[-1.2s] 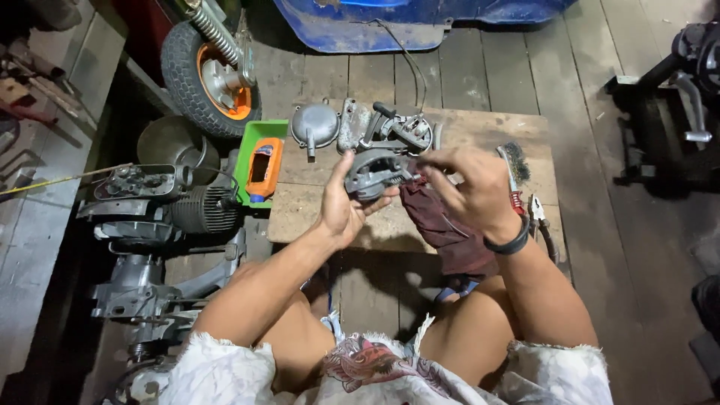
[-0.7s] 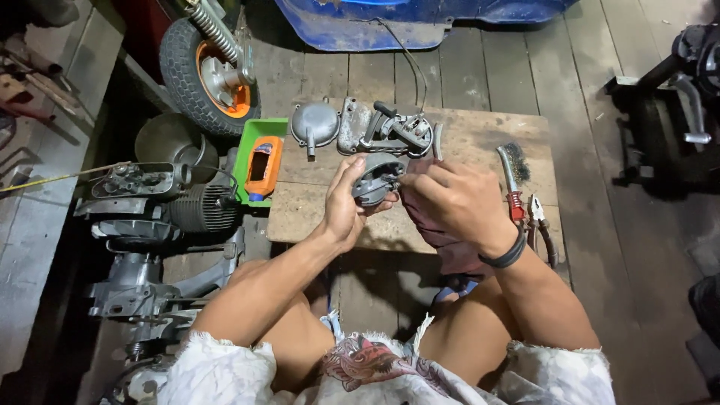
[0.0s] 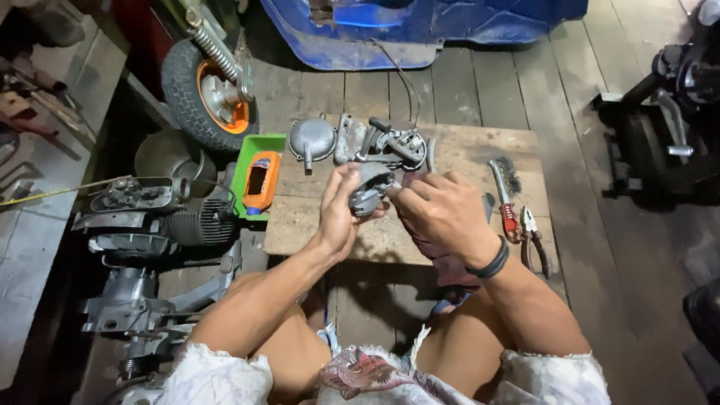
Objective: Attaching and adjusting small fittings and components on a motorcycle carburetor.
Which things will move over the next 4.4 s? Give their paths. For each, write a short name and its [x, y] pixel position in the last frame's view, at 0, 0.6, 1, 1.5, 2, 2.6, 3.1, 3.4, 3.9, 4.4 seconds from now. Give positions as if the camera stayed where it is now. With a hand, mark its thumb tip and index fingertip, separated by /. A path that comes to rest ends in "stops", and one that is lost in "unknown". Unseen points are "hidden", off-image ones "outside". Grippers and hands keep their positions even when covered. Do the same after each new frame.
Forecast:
grey metal carburetor housing: [371, 189] [372, 182] [369, 178] [367, 177] [369, 179] [369, 172] [368, 172] [373, 172] [370, 172] [366, 172]
left hand: [355, 170]/[358, 164] [356, 166]/[357, 159] [353, 162]/[353, 152] [352, 162]/[351, 153] [354, 162]/[353, 152] [353, 157]/[352, 148] stops
right hand: [398, 195]/[407, 199] [401, 194]/[406, 194] [401, 194]/[411, 197] [391, 186]/[393, 191] [390, 186]/[390, 190] [393, 183]/[392, 186] [398, 180]/[395, 181] [395, 181]/[398, 184] stops

